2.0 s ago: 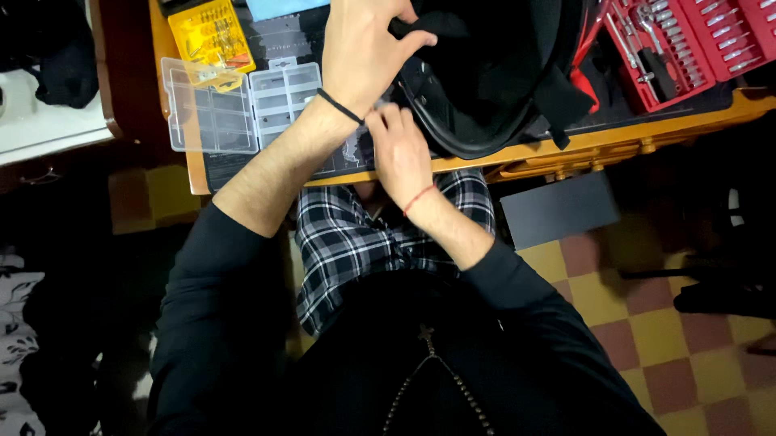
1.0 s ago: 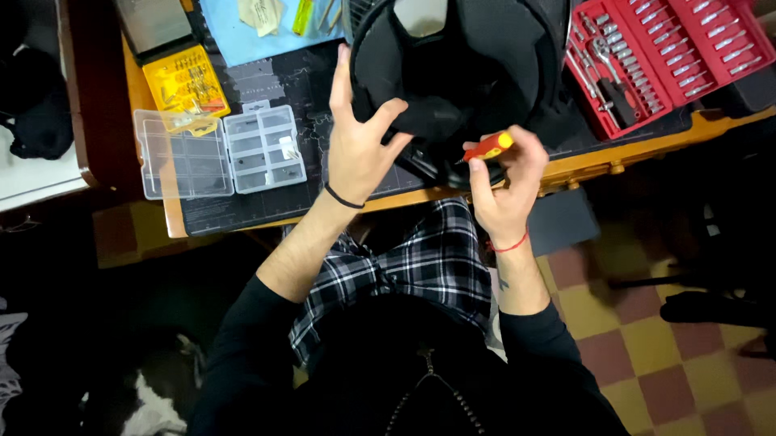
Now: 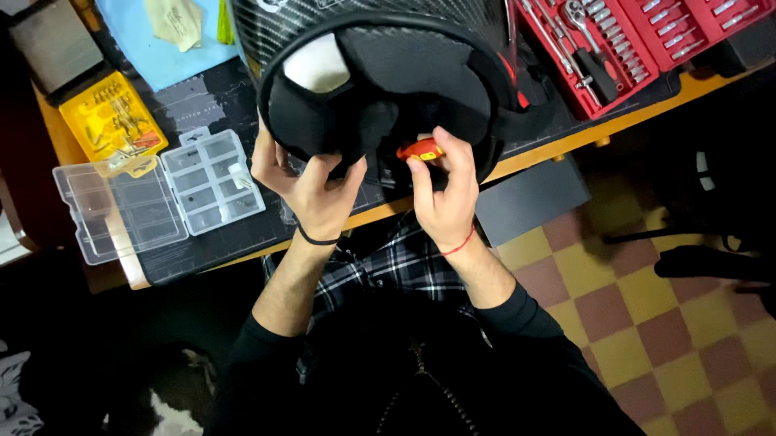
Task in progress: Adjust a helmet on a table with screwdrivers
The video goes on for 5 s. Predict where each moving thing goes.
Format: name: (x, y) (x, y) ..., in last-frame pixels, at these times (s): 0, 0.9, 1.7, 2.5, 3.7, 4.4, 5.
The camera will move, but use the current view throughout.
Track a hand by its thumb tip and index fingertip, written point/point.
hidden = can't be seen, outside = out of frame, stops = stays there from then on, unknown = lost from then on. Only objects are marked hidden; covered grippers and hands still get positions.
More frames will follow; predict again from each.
black carbon-pattern helmet: (382, 67) (383, 75) (384, 79) stops
red and yellow screwdriver: (417, 151) (436, 120) hidden hidden hidden hidden hidden
left hand: (356, 138)/(342, 154) (364, 138)/(347, 158) (349, 165)/(349, 177) (343, 188)/(354, 182) (344, 184)/(351, 181) (346, 180)/(349, 180) (351, 178)/(349, 180)
right hand: (416, 161)/(441, 129) (429, 130)/(449, 106) (439, 148)/(447, 122) (432, 137)/(445, 111) (431, 139)/(441, 113) stops

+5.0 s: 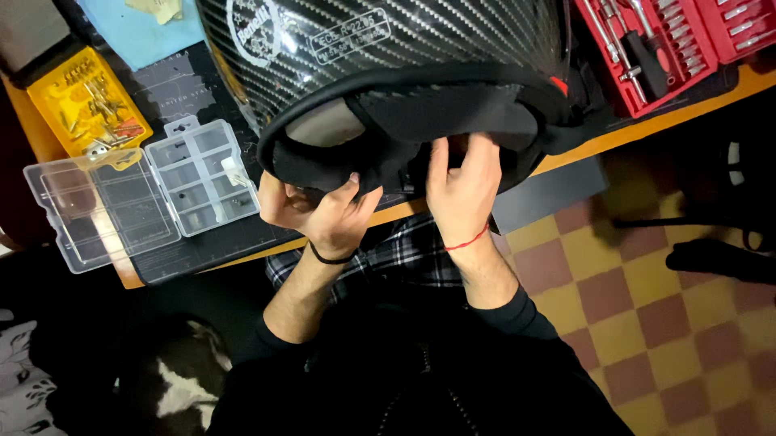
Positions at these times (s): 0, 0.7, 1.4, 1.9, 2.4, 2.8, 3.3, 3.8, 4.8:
red and yellow screwdriver: hidden hidden (447, 127) (462, 115) (461, 124) (457, 125) (460, 121) (452, 119) (452, 116)
left hand: (354, 176)/(353, 180) (360, 171)/(352, 179) (365, 167)/(348, 182) (358, 156)/(356, 183) (356, 152)/(350, 170) (353, 163)/(353, 174) (359, 164)/(352, 177) (366, 164)/(353, 175) (375, 169)/(347, 173)
right hand: (446, 139)/(460, 117) (439, 136)/(456, 122) (425, 128)/(462, 107) (442, 117)/(462, 112) (451, 119)/(460, 111) (441, 122)/(456, 112) (443, 118)/(456, 111) (430, 119)/(448, 108) (432, 122)/(455, 101)

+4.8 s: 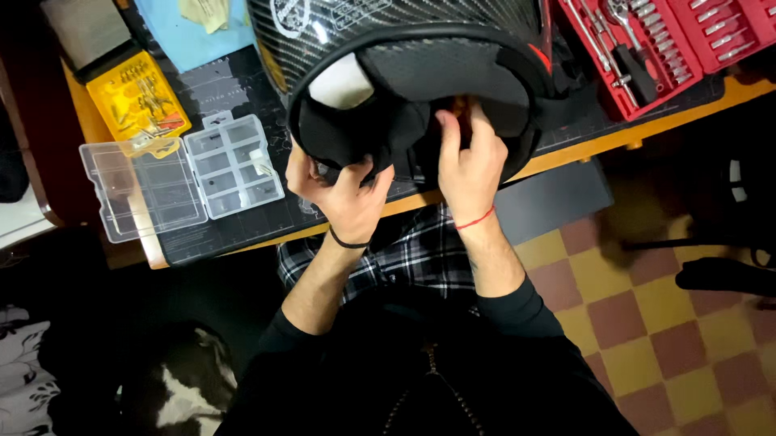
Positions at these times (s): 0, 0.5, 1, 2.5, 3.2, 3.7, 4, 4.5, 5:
black carbon-pattern helmet: (406, 63) (410, 64) (413, 65) (407, 73) (385, 85) (376, 90) (386, 87) (369, 91) (370, 93)
red and yellow screwdriver: (458, 108) (448, 109) (452, 114) (447, 118) (531, 190) (576, 141) (560, 118) (532, 129) (537, 120)
left hand: (389, 155)/(364, 157) (381, 131)/(371, 155) (376, 141)/(370, 165) (386, 142)/(371, 161) (366, 141)/(342, 157) (362, 147)/(334, 155) (365, 135)/(338, 143) (385, 157)/(390, 168) (396, 127)/(399, 123)
right hand: (441, 113)/(461, 95) (438, 113)/(445, 109) (435, 112)/(451, 105) (439, 118)/(442, 103) (544, 210)/(570, 197) (502, 166)/(545, 132) (480, 152)/(506, 113) (477, 170)/(495, 133) (482, 161)/(492, 124)

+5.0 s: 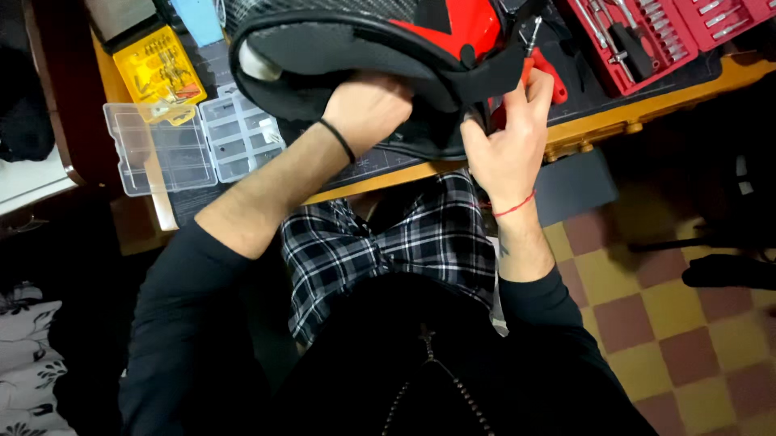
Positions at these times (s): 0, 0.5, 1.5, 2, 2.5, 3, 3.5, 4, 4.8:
black carbon-pattern helmet: (373, 55) (381, 48) (382, 43) (372, 44) (394, 40) (378, 46) (379, 42) (364, 50) (411, 46)
red and yellow screwdriver: (527, 69) (538, 69) (540, 64) (530, 61) (548, 67) (534, 68) (531, 76) (535, 60) hidden
left hand: (399, 97)/(402, 94) (414, 123)/(417, 111) (410, 91)/(408, 93) (411, 83)/(411, 83) (404, 116)/(403, 93) (405, 105)/(405, 99) (443, 133)/(414, 97) (452, 145)/(451, 94) (498, 125)/(482, 69)
right hand: (476, 114)/(485, 74) (482, 116)/(495, 93) (484, 113)/(497, 80) (478, 115)/(485, 73) (493, 110)/(504, 71) (472, 115)/(502, 66) (472, 112)/(499, 78) (492, 93)/(506, 96) (532, 69)/(521, 82)

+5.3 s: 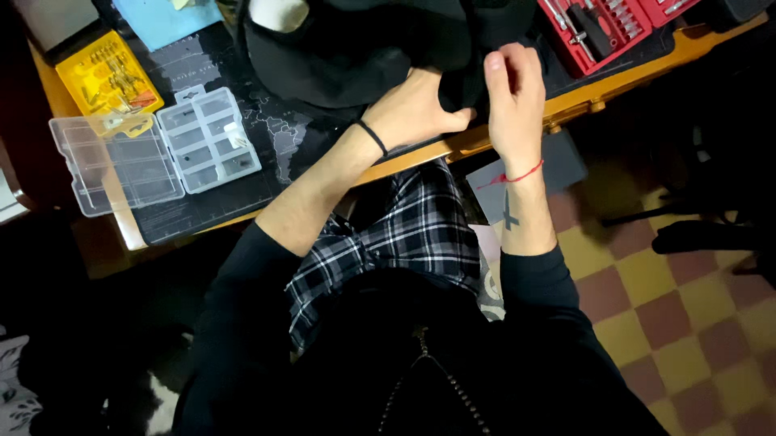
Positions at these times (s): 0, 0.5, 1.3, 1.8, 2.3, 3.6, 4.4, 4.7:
black carbon-pattern helmet: (376, 42) (384, 39) (404, 41) (422, 42) (398, 45) (410, 54) (414, 39) (420, 35)
left hand: (474, 116)/(455, 62) (474, 124)/(461, 62) (489, 117)/(455, 78) (484, 127)/(461, 85) (486, 129)/(457, 66) (427, 126)/(452, 105) (465, 138)/(459, 86) (455, 105)/(463, 87)
right hand: (495, 57)/(490, 71) (508, 5)/(516, 1) (522, 16)/(524, 31) (538, 18)/(536, 34) (501, 32)/(503, 27) (507, 39)/(504, 37) (493, 48)/(507, 30) (509, 40)/(511, 31)

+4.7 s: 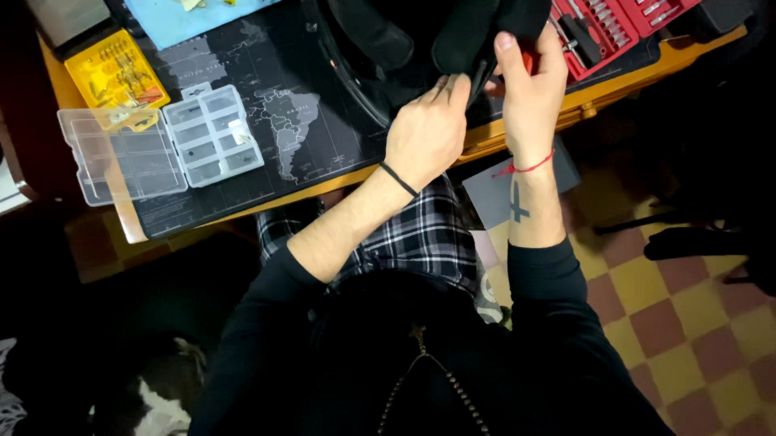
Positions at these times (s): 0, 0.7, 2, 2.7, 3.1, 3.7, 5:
black carbon-pattern helmet: (422, 34) (407, 42) (414, 41) (422, 42) (408, 27) (383, 45) (432, 25)
red and yellow screwdriver: (529, 61) (515, 78) (511, 88) (512, 90) (509, 101) (557, 129) (273, 142)
left hand: (455, 102)/(462, 84) (470, 109)/(459, 114) (466, 109)/(465, 77) (463, 104)/(463, 98) (462, 129)/(453, 107) (415, 151)/(409, 128) (403, 161)/(410, 139)
right hand: (506, 38)/(508, 31) (489, 62)/(503, 68) (488, 72)/(500, 84) (494, 73)/(499, 72) (483, 93)/(500, 80) (539, 152)/(523, 144) (405, 159)/(388, 147)

